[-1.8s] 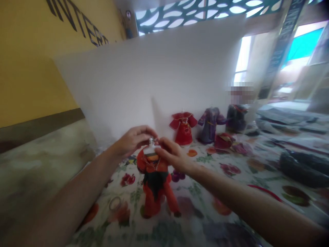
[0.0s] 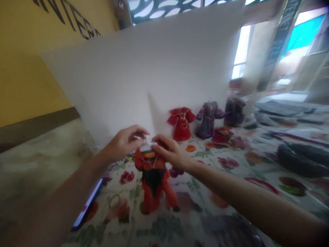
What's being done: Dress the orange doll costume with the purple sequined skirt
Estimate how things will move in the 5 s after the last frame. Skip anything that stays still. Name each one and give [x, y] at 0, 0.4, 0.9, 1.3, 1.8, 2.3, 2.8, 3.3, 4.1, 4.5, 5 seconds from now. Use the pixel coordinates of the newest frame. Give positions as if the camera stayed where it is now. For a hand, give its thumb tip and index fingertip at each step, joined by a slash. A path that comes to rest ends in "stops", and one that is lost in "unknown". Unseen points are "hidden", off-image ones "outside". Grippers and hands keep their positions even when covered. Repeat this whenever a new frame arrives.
right hand: [151, 146]/[151, 146] [152, 142]/[152, 147] [149, 138]/[153, 144] [153, 136]/[155, 138] [152, 138]/[149, 136] [152, 141]/[147, 140] [151, 140]/[150, 140] [152, 141]/[150, 139] [153, 140]/[149, 138] [154, 140]/[151, 140] [155, 131]/[154, 132]

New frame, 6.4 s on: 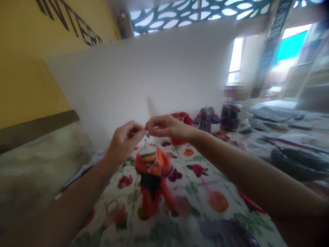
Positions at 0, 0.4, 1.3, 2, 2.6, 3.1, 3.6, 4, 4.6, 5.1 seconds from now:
left hand: [145, 131]/[144, 134] [145, 129]/[145, 131] [147, 134]/[145, 132] [140, 129]/[141, 126] [148, 132]/[145, 136] [145, 131]/[143, 135] [144, 132]/[142, 137] [142, 134]/[140, 138] [140, 133]/[140, 134] [142, 137]/[140, 138]
right hand: [151, 133]/[150, 133] [152, 130]/[152, 133] [149, 131]/[150, 130] [152, 131]/[153, 131] [152, 131]/[152, 131] [152, 139]/[151, 136] stops

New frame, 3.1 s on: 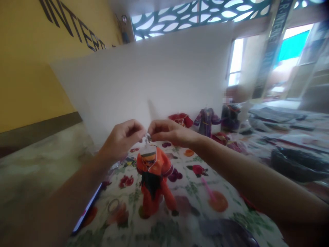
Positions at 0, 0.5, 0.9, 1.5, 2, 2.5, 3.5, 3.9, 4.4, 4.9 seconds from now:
orange doll costume with small white hanger: [153, 175] [152, 175] [151, 175] [150, 176] [150, 176] [151, 176] [149, 176] [148, 177] stops
left hand: [146, 131]/[143, 135] [145, 133]/[143, 137] [142, 134]/[141, 138] [140, 134]/[141, 134] [142, 137]/[140, 139] [138, 131]/[136, 133] [142, 133]/[140, 135] [142, 133]/[141, 135] [142, 134]/[140, 134] [139, 136]/[135, 124]
right hand: [152, 139]/[150, 136] [150, 140]/[150, 136] [149, 140]/[148, 136] [150, 140]/[148, 137] [150, 139]/[148, 137] [148, 139]/[148, 137] [145, 135]/[149, 135] [147, 132]/[147, 134] [144, 132]/[147, 134] [142, 132]/[146, 134]

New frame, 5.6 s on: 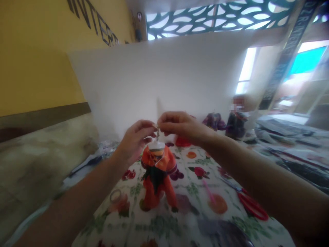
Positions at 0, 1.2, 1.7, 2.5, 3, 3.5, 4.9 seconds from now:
right hand: [159, 126]/[160, 129] [159, 131]/[161, 133] [161, 130]/[162, 129] [162, 131]/[165, 131] [163, 130]/[163, 129] [164, 128]/[163, 127] [162, 134]/[164, 135]

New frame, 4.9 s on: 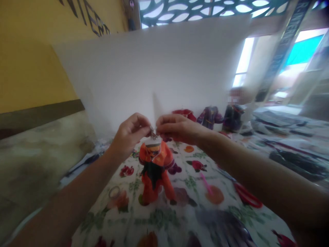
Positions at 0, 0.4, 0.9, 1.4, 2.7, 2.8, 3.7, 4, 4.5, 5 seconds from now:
right hand: [157, 130]/[160, 130] [158, 126]/[157, 127] [153, 131]/[156, 131] [157, 124]/[160, 127] [155, 127]/[154, 120] [155, 127]/[153, 120] [155, 129]/[148, 118] [155, 127]/[151, 123] [156, 129]/[155, 126] [157, 126]/[155, 126]

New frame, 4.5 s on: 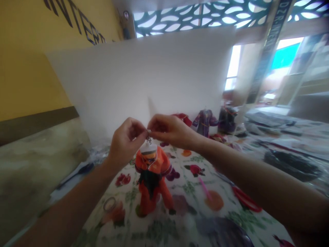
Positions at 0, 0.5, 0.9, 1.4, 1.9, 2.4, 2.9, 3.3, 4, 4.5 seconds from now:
left hand: [148, 132]/[143, 130] [147, 133]/[143, 130] [147, 132]/[143, 129] [145, 131]/[141, 129] [145, 132]/[141, 130] [141, 138]/[139, 135] [143, 141]/[141, 141] [142, 140]/[142, 140] [143, 139]/[142, 139] [145, 139]/[144, 139]
right hand: [150, 135]/[150, 132] [152, 132]/[150, 132] [151, 131]/[150, 131] [151, 132]/[144, 127] [150, 131]/[142, 128] [147, 135]/[138, 133] [144, 140]/[134, 131] [149, 140]/[139, 132] [149, 139]/[139, 132] [150, 137]/[142, 133]

